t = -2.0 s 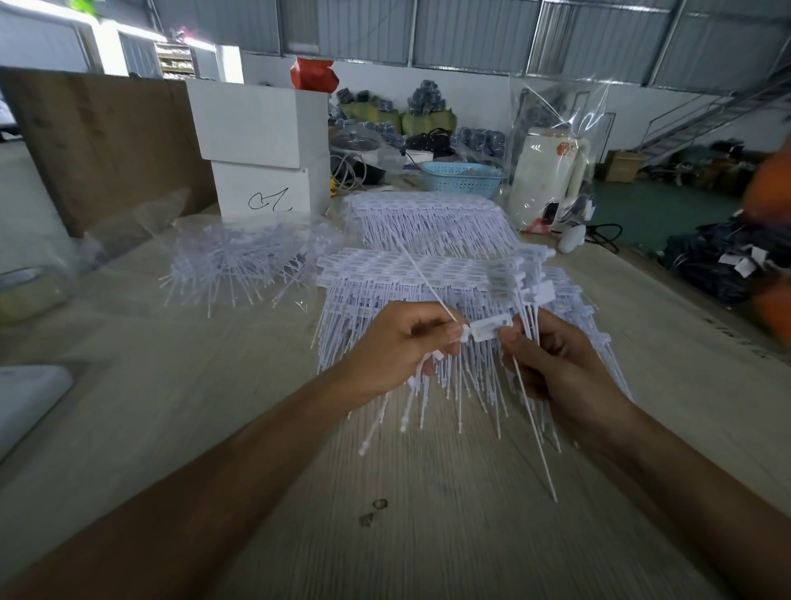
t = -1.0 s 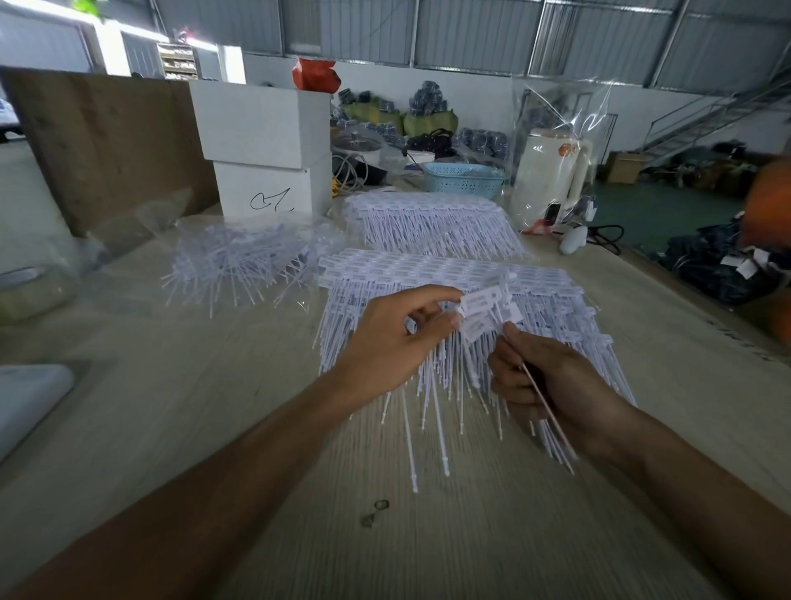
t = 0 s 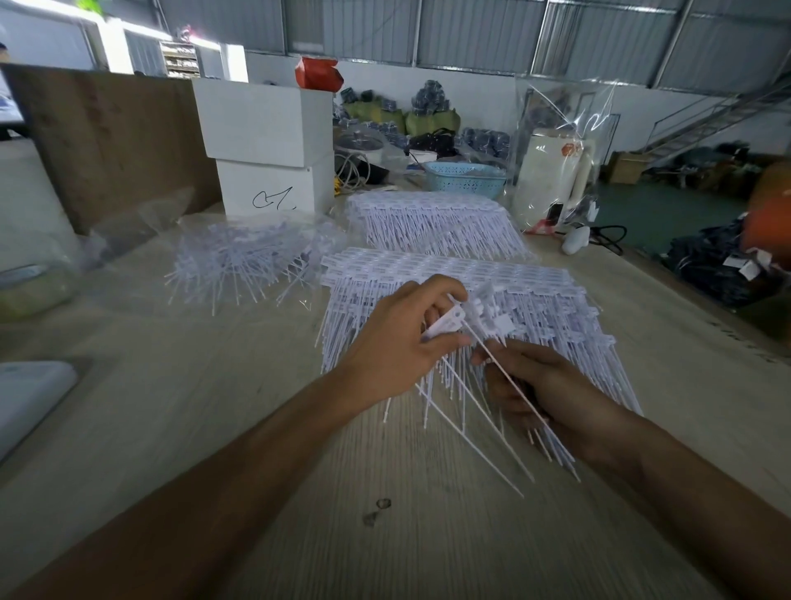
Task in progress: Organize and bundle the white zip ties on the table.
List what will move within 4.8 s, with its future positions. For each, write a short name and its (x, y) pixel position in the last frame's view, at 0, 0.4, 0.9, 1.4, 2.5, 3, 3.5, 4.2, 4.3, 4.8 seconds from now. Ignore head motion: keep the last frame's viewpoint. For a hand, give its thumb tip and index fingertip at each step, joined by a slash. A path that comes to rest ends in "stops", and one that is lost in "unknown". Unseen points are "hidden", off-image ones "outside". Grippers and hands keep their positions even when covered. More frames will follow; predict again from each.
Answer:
bundle of white zip ties: (504, 351) (519, 339) (522, 339) (527, 334) (528, 334) (528, 334) (527, 332) (526, 335) (522, 338) (513, 343)
short strip of white zip ties: (439, 328) (454, 330) (460, 328) (458, 337) (455, 344) (453, 344) (452, 334) (456, 325) (453, 320) (448, 312)
left hand: (471, 339)/(468, 302) (477, 344)/(473, 306) (463, 335)/(466, 311) (459, 326)/(469, 326) (453, 324)/(463, 336) (452, 321)/(462, 341) (453, 311)/(464, 331) (472, 337)/(468, 315) (468, 336)/(465, 309) (462, 326)/(464, 295)
right hand: (486, 344)/(474, 368) (503, 331)/(503, 355) (505, 330)/(491, 347) (503, 327)/(512, 354) (505, 328)/(508, 350) (505, 330)/(502, 348) (505, 326)/(509, 348) (503, 326)/(506, 351) (500, 329)/(499, 353) (505, 317)/(483, 358)

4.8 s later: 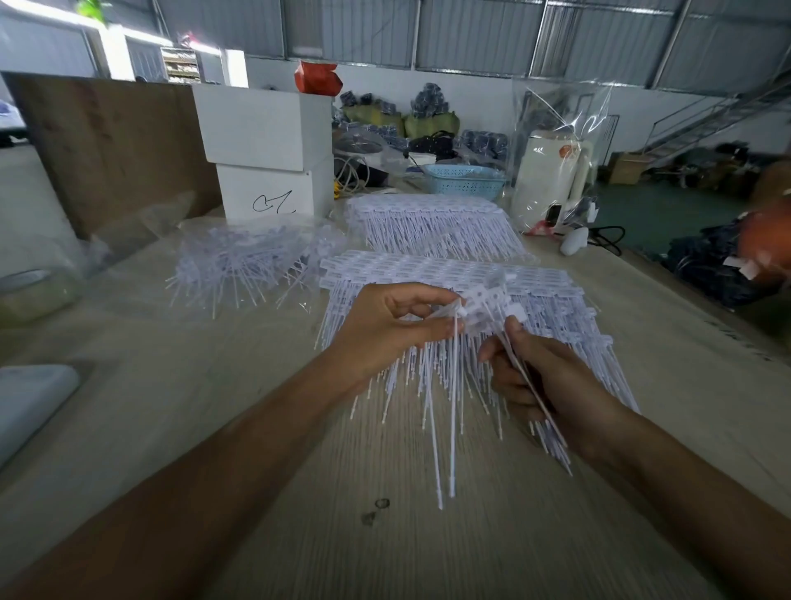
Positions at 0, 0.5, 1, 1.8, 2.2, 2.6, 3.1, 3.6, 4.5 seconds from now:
bundle of white zip ties: (509, 344) (514, 346) (515, 348) (514, 349) (512, 347) (512, 352) (507, 354) (505, 354) (494, 352)
short strip of white zip ties: (445, 314) (452, 334) (469, 334) (474, 341) (467, 336) (388, 279) (461, 338) (468, 339) hidden
left hand: (459, 328)/(460, 297) (472, 351)/(470, 317) (477, 343)/(473, 315) (458, 333)/(463, 360) (454, 324)/(462, 347) (382, 282)/(403, 283) (464, 339)/(476, 326) (473, 348)/(471, 327) (436, 305)/(426, 281)
right hand: (502, 318)/(480, 360) (500, 326)/(502, 360) (495, 330)/(509, 357) (493, 338)/(475, 345) (491, 340)/(502, 362) (490, 350)/(504, 373) (484, 338)/(498, 376) (485, 340)/(497, 370) (482, 353)/(501, 378)

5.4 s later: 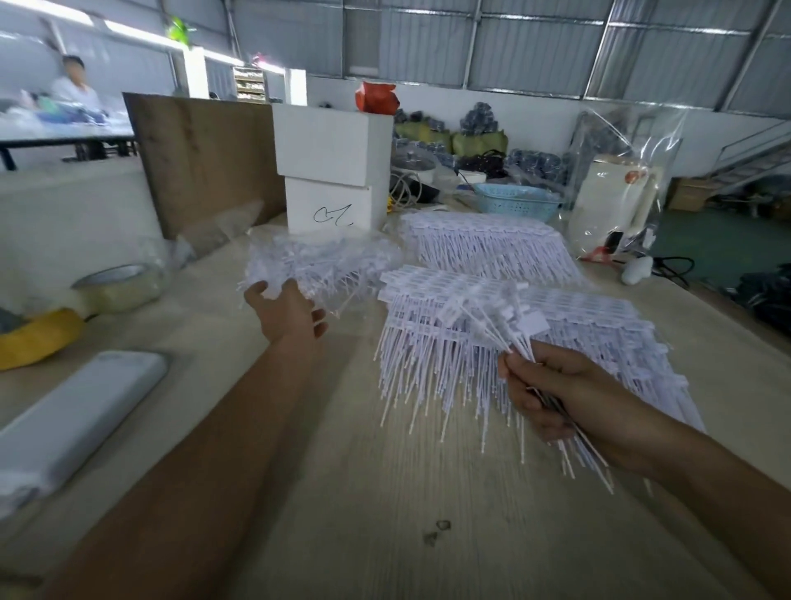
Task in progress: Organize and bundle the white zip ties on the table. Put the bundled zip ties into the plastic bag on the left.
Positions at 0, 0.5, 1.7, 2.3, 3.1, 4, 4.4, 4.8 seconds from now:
bundle of white zip ties: (519, 355) (356, 340) hidden hidden hidden hidden hidden hidden
long strip of white zip ties: hidden hidden hidden hidden (543, 285) (486, 287) (471, 337) (415, 365)
left hand: (290, 284)/(274, 283) (282, 235)/(286, 228) (343, 282)/(348, 286) (395, 310)/(382, 314) (398, 315)/(386, 318) (336, 247)/(345, 254) (398, 277)/(400, 256) (524, 379)/(528, 355)
right hand: (506, 356)/(500, 382) (334, 334)/(324, 343) (432, 324)/(423, 327) (648, 351)/(657, 347) (689, 317)/(686, 310) (666, 323)/(631, 319) (592, 352)/(582, 369) (560, 368)/(549, 383)

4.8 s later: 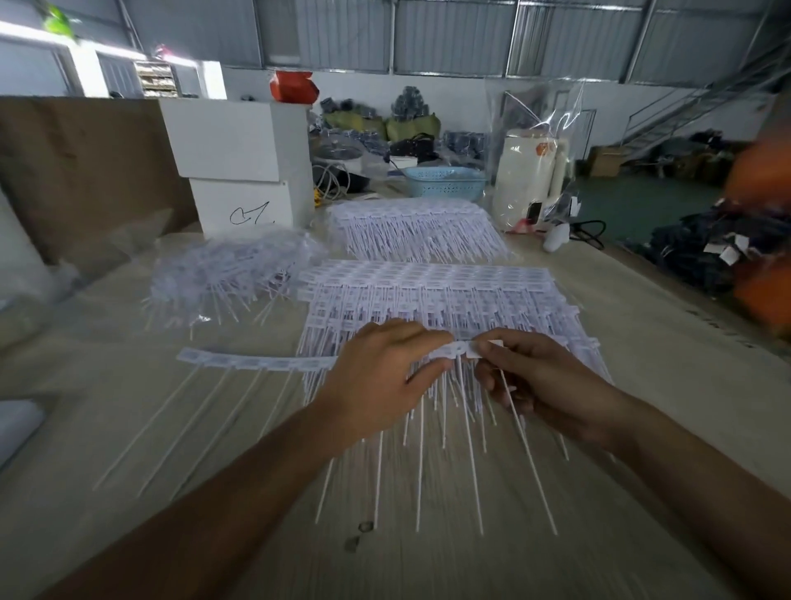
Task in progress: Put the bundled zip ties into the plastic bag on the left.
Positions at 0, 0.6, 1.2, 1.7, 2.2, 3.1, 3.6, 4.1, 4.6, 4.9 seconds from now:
long strip of white zip ties: (334, 364) (337, 369) (339, 373) (331, 371) (327, 371) (333, 362) (335, 368) (334, 373) (316, 374) (318, 371)
small bundle of white zip ties: hidden hidden hidden (537, 311) (490, 325) (492, 334) (493, 336) (497, 340) (476, 349) (490, 347)
left hand: (444, 361)/(447, 336) (436, 358)/(449, 346) (451, 360)/(458, 344) (457, 367)/(461, 345) (443, 357)/(460, 329) (439, 348)/(446, 324) (437, 351)/(449, 326) (443, 349)/(451, 336) (432, 341)/(439, 317) (435, 358)/(448, 336)
right hand: (476, 345)/(468, 360) (477, 347)/(467, 352) (483, 343)/(484, 335) (523, 315)/(529, 308) (491, 328)/(477, 311) (479, 333)/(487, 371) (479, 345)/(476, 364) (477, 345)/(493, 373) (472, 354)/(461, 382) (482, 337)/(508, 366)

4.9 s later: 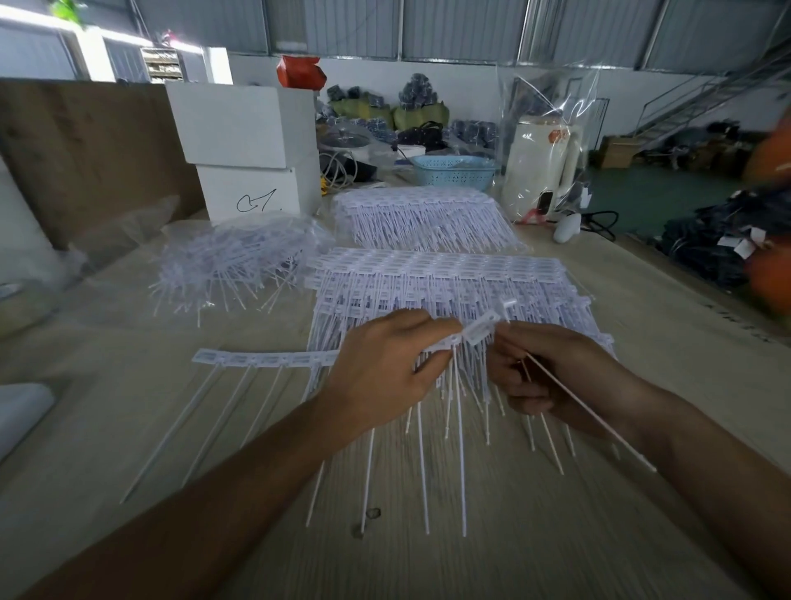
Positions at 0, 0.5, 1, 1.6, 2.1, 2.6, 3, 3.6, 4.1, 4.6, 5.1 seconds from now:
long strip of white zip ties: (326, 358) (326, 362) (327, 363) (349, 355) (337, 352) (338, 350) (334, 353) (319, 365) (320, 367) (317, 367) (328, 361)
small bundle of white zip ties: (502, 336) (501, 338) (505, 330) (498, 334) (500, 329) (495, 336) (495, 336) (492, 342) (485, 345) (494, 339) (496, 331)
left hand: (444, 347)/(459, 325) (445, 340)/(457, 314) (448, 340)/(461, 307) (472, 365)/(466, 330) (440, 345)/(447, 324) (450, 358)/(453, 346) (451, 354)/(454, 345) (445, 333)/(450, 310) (438, 333)/(456, 308) (441, 341)/(453, 302) (450, 349)/(450, 325)
right hand: (494, 326)/(519, 355) (486, 338)/(469, 364) (496, 322)/(473, 348) (465, 342)/(500, 375) (474, 340)/(493, 368) (471, 355)/(466, 371) (473, 352)/(463, 363) (489, 315)/(455, 361) (478, 340)/(481, 382) (482, 337)/(491, 377) (484, 334)/(468, 352)

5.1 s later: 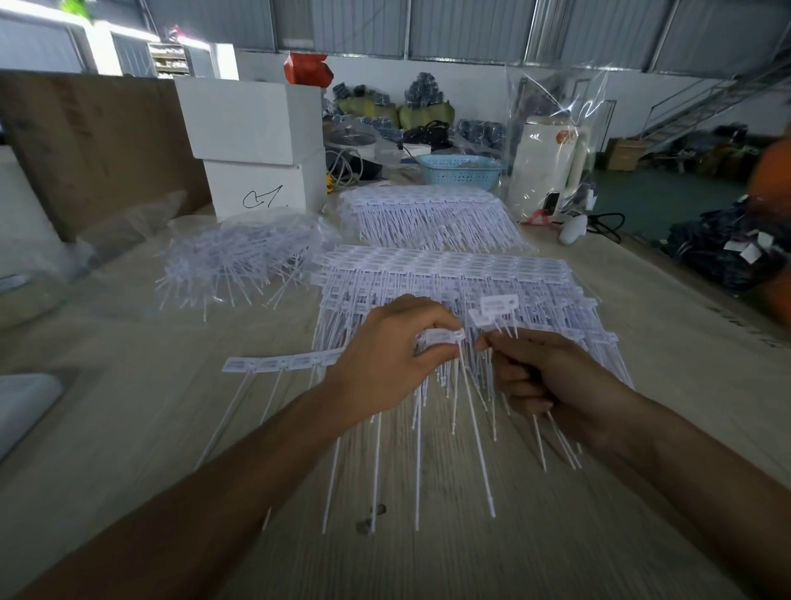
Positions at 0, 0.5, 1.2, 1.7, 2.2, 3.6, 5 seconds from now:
long strip of white zip ties: (334, 358) (347, 359) (337, 355) (331, 358) (327, 361) (323, 364) (381, 365)
small bundle of white zip ties: (502, 330) (499, 332) (501, 331) (495, 334) (493, 336) (489, 345) (508, 326)
left hand: (455, 347)/(456, 323) (469, 356)/(475, 337) (453, 349)/(458, 331) (454, 356)/(456, 345) (455, 348)/(456, 349) (444, 332)/(451, 326) (468, 355)/(460, 335)
right hand: (490, 333)/(473, 351) (475, 346)/(493, 361) (483, 349)/(484, 366) (481, 356)/(460, 360) (476, 359)/(469, 375) (482, 340)/(503, 376) (484, 335)/(506, 353)

